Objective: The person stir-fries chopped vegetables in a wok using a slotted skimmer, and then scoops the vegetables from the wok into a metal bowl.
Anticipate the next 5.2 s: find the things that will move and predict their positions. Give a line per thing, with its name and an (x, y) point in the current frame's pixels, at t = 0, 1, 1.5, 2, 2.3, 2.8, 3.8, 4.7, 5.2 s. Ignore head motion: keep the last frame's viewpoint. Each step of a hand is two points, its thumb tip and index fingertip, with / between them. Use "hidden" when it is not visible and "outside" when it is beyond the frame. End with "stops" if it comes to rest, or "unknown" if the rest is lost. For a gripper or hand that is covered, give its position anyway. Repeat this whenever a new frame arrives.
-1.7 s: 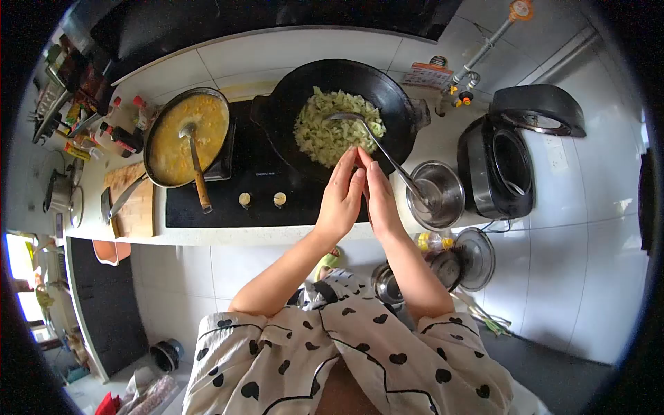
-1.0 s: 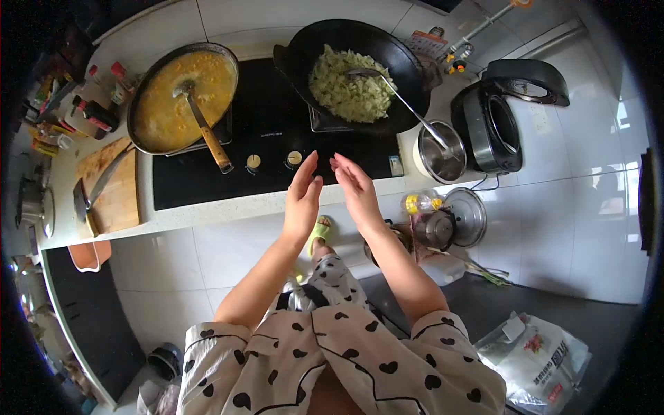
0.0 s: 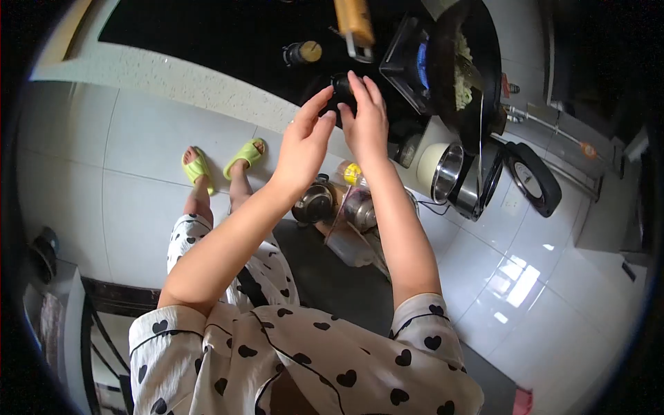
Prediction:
metal slotted skimmer: (481, 114) (481, 114) (481, 114) (481, 114) (481, 114) (481, 114) (468, 123) (469, 117) (475, 97)
left hand: (332, 115)/(330, 92) (326, 108)/(329, 89) (330, 110)/(333, 91) (331, 109)/(334, 92) (337, 109)/(342, 90) (363, 120)/(363, 91) (541, 132)/(524, 99) (529, 119)/(512, 92) (539, 99)/(522, 74)
right hand: (345, 105)/(354, 74) (351, 97)/(353, 77) (348, 94)/(355, 76) (344, 86)/(360, 78) (347, 94)/(368, 75) (384, 136)/(404, 108) (476, 180)/(491, 178) (486, 176)/(497, 160) (490, 146)/(495, 131)

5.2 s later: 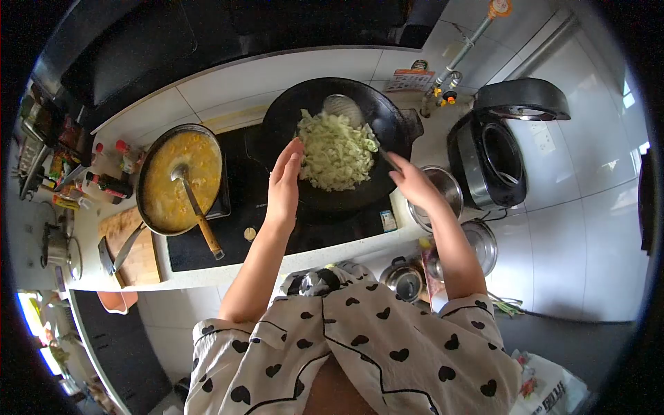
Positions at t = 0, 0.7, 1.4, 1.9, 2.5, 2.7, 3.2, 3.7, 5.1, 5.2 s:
metal slotted skimmer: (371, 138) (383, 196) (365, 153) (365, 134) (394, 171) (384, 181) (366, 158) (400, 143) (396, 190) (389, 199)
chopped green vegetables: (336, 150) (335, 153) (335, 150) (332, 153) (331, 154) (333, 154) (332, 152) (330, 153) (323, 156) (324, 156)
left hand: (295, 154)/(296, 140) (295, 146)/(298, 135) (290, 146)/(293, 135) (253, 145)/(253, 129) (250, 143)/(244, 130) (251, 140)/(245, 128) (251, 143)/(245, 131) (260, 140)/(255, 126) (270, 135)/(273, 127) (272, 134)/(276, 126)
right hand: (391, 173)/(390, 153) (438, 245)/(424, 219) (396, 195)/(384, 170) (384, 171)/(379, 148) (454, 221)/(434, 197) (434, 226)/(420, 202) (394, 200)/(385, 175) (409, 196)/(411, 175) (456, 254)/(442, 222) (445, 257)/(430, 227)

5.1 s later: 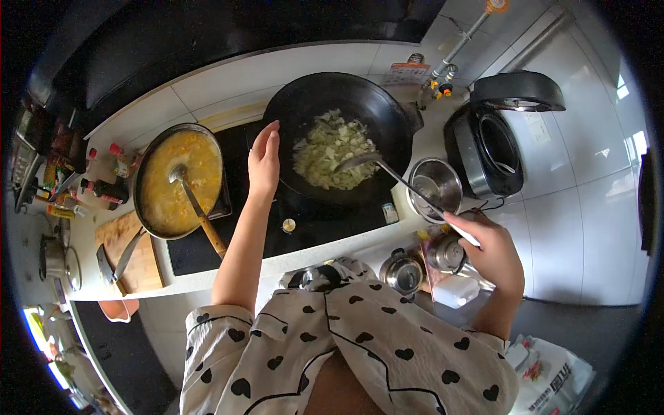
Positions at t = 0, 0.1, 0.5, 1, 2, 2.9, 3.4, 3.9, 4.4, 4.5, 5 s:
metal slotted skimmer: (403, 183) (395, 192) (380, 165) (374, 154) (385, 166) (372, 163) (420, 168) (395, 159) (364, 177) (363, 173) (345, 169)
chopped green vegetables: (334, 151) (335, 151) (333, 139) (334, 147) (334, 147) (334, 146) (333, 147) (330, 145) (334, 137) (334, 137) (339, 141)
left hand: (274, 132)/(276, 123) (277, 131)/(279, 122) (273, 134)/(275, 124) (275, 129)/(280, 121) (279, 134)/(281, 124) stops
right hand: (465, 243)/(450, 213) (454, 246)/(439, 218) (426, 211)/(413, 185) (420, 207)/(404, 180) (432, 212)/(418, 188) (414, 205)/(401, 180) (479, 201)/(467, 181) (447, 201)/(439, 180) (403, 215)/(398, 196) (402, 213)/(398, 194) (382, 207)/(378, 188)

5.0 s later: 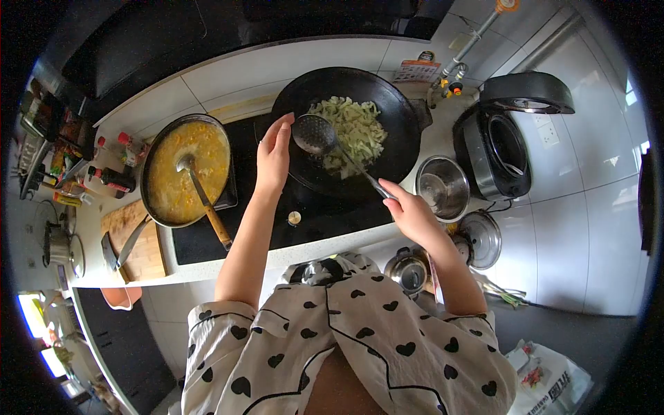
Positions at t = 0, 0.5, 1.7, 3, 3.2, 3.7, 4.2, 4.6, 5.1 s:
metal slotted skimmer: (353, 163) (354, 128) (400, 132) (386, 161) stops
stainless steel bowl: (443, 189) (443, 189) (443, 189) (443, 189) (443, 189) (443, 189) (441, 189) (434, 190) (478, 171)
left hand: (287, 123)/(291, 115) (286, 123)/(291, 115) (292, 121)/(297, 114) (337, 132)/(339, 125) (362, 135)/(356, 125) (466, 150)/(458, 149) (434, 165)/(419, 167) (426, 165)/(408, 169) (449, 155)/(441, 150)
right hand: (388, 202)/(385, 182) (386, 173)/(377, 152) (416, 182)/(417, 158) (423, 135)/(392, 131) (430, 130)/(396, 126) (486, 153)/(461, 147) (464, 199)/(469, 192) (452, 207)/(460, 199) (499, 193)/(513, 180)

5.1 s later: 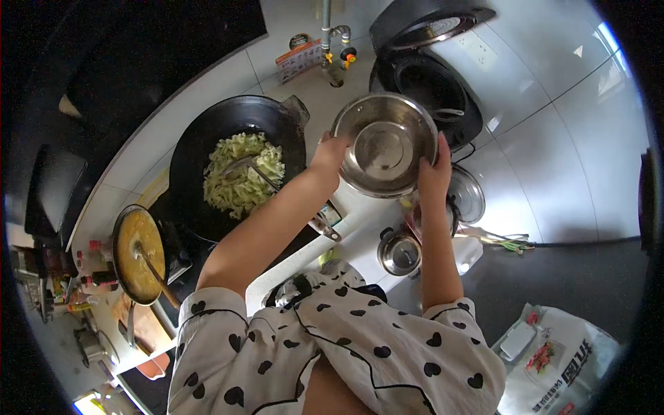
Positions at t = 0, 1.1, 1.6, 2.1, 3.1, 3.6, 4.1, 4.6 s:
metal slotted skimmer: (272, 185) (272, 185) (275, 183) (271, 177) (274, 168) (266, 177) (262, 166) (263, 182)
stainless steel bowl: (384, 145) (179, 213) (162, 212) (155, 213) (147, 217) (150, 217) stops
chopped green vegetables: (242, 173) (242, 173) (242, 173) (242, 173) (242, 176) (232, 170) (217, 139) (224, 157)
left hand: (345, 142)/(340, 138) (141, 239)/(147, 238) (136, 240)/(141, 242) (129, 242)/(135, 245) (122, 248)/(128, 253) (123, 246)/(128, 249) (125, 242)/(132, 245) (126, 243)/(133, 245)
right hand: (425, 157)/(439, 133) (248, 180)/(245, 159) (299, 226)/(306, 209) (299, 212)/(293, 191) (279, 192)/(282, 180) (272, 192)/(271, 189) (273, 205)/(270, 187) (270, 218)/(268, 200)

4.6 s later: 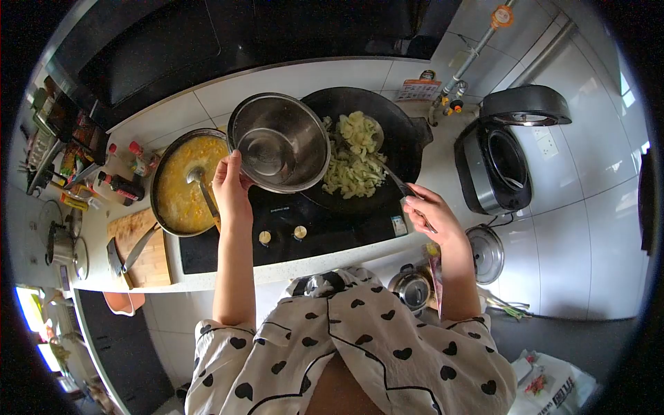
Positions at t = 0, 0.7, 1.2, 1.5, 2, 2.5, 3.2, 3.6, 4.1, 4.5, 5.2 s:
metal slotted skimmer: (388, 171) (390, 164) (389, 164) (389, 164) (395, 170) (333, 175) (344, 146) (397, 146) (403, 163) (364, 181) (393, 175)
chopped green vegetables: (358, 134) (354, 121) (350, 123) (347, 124) (357, 128) (280, 140) (284, 164) stops
scoop of chopped green vegetables: hidden hidden hidden hidden hidden (355, 172) (355, 172) (355, 172) (355, 172) (340, 164) (365, 143)

